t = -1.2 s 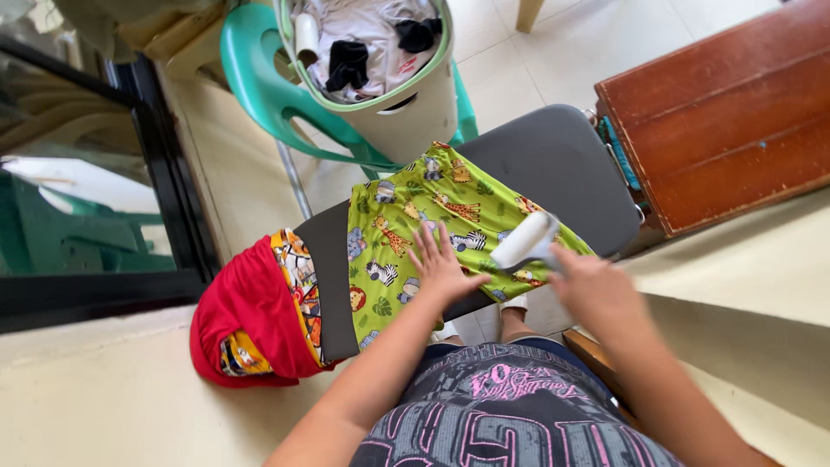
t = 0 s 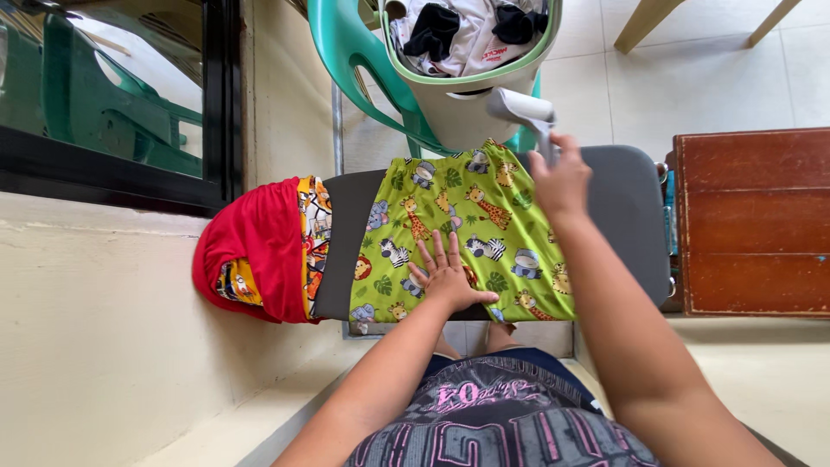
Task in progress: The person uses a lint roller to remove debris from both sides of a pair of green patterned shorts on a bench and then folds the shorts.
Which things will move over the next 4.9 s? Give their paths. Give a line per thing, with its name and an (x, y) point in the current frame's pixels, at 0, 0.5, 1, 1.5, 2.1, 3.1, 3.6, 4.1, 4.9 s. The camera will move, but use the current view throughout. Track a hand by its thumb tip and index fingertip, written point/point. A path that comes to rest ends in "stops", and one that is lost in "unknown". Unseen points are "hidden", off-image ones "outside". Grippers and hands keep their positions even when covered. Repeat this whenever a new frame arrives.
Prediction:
white lint roller with grey handle: (529, 117) (496, 158) (435, 232) (411, 234) (377, 214) (348, 193) (373, 251) (364, 267) (381, 323)
left hand: (494, 302)/(447, 234) (491, 298)/(447, 232) (416, 285)/(370, 248) (410, 286)/(360, 247) (409, 283)/(356, 248) (383, 306)/(339, 258) (379, 307)/(334, 260) (355, 287)/(348, 284) (353, 292)/(350, 288)
right hand: (530, 153)/(545, 139) (510, 184)/(519, 169) (447, 264)/(444, 243) (421, 269)/(433, 254) (386, 250)/(396, 232) (362, 221)/(364, 198) (384, 285)/(385, 262) (382, 304)/(390, 274) (401, 337)/(413, 325)

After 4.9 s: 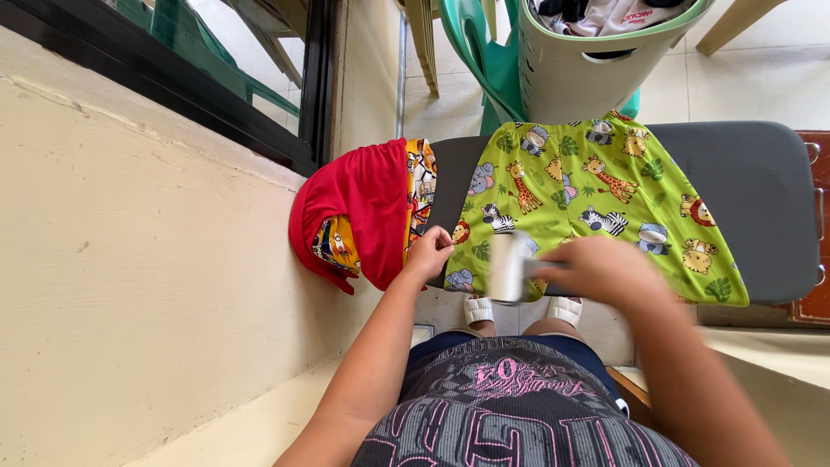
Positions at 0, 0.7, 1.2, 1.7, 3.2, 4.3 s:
white lint roller with grey handle: (515, 267) (466, 264) (507, 229) (606, 208) (752, 124) (750, 163)
green animal-print shorts: (580, 208) (580, 208) (580, 208) (580, 208) (589, 213) (589, 226)
left hand: (451, 248)/(448, 244) (445, 253)/(455, 235) (457, 236)/(461, 225) (464, 234)/(469, 222) (551, 160)/(551, 134) (599, 209)/(601, 195)
right hand: (543, 280)/(548, 272) (487, 276)/(491, 266) (535, 234)/(546, 230) (629, 203)/(653, 198) (780, 150)/(783, 158) (718, 206)/(752, 188)

